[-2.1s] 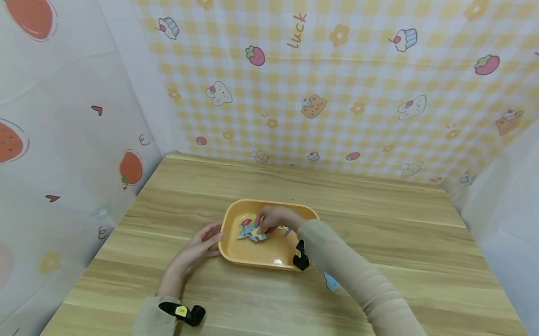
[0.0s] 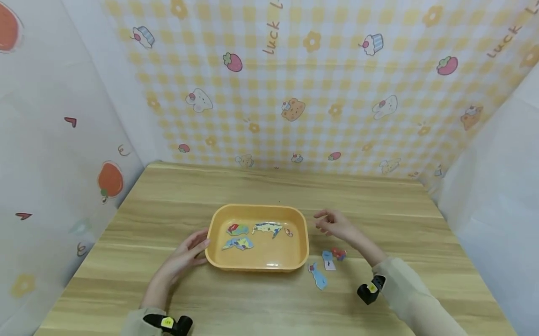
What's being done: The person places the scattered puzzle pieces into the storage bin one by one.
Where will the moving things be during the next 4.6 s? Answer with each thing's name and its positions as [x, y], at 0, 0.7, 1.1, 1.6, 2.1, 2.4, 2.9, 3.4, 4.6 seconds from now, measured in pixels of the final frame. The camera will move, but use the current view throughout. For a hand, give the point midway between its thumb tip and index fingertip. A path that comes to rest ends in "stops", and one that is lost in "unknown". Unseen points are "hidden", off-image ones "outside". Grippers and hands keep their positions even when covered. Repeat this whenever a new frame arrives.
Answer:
small red puzzle piece: [339, 254] [339, 254] [338, 252] [340, 251] [349, 255] [352, 260] [355, 265] [354, 263] [324, 239]
right hand: [314, 221] [335, 249] [338, 258] [341, 257] [349, 260] [353, 265] [356, 268] [355, 266] [326, 240]

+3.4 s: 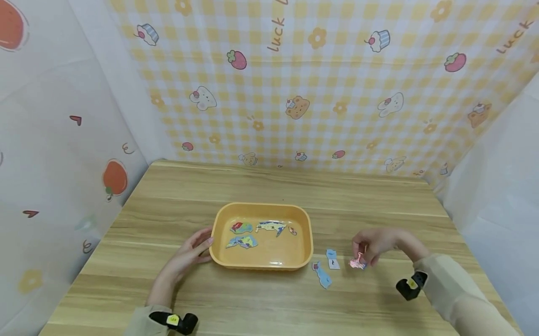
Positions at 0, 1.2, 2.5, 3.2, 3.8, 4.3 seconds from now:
small red puzzle piece: [359, 262] [329, 238] [275, 235] [264, 237] stops
right hand: [359, 265] [330, 239] [276, 236] [266, 236] [264, 233] [275, 220]

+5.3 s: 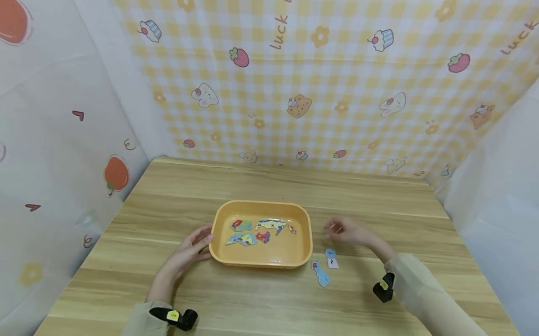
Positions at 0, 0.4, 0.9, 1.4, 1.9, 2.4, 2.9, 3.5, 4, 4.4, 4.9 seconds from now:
blue and white puzzle piece: [332, 259] [332, 259] [332, 258] [331, 258] [334, 254] [328, 237] [311, 231] [294, 229] [287, 239] stops
right hand: [324, 235] [329, 249] [329, 260] [328, 259] [332, 253] [325, 236] [307, 230] [290, 228] [284, 239] [283, 240] [282, 232]

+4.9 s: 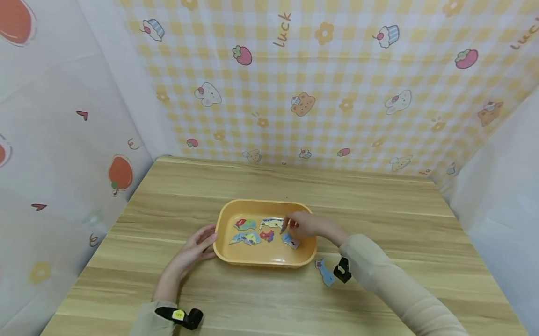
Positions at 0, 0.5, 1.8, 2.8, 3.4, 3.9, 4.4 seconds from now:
long light blue puzzle piece: [325, 273] [325, 273] [325, 273] [326, 272] [333, 272] [338, 267] [339, 257]
right hand: [286, 231] [297, 221] [320, 265] [322, 269] [327, 267] [331, 263] [331, 254]

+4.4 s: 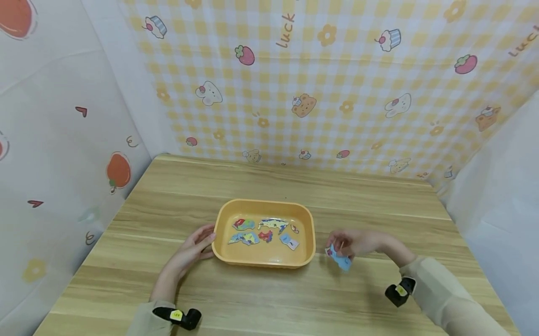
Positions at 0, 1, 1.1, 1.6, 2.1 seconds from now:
long light blue puzzle piece: [339, 259] [304, 242] [301, 242] [287, 242] [276, 254]
right hand: [330, 255] [297, 239] [294, 238] [277, 241] [267, 250]

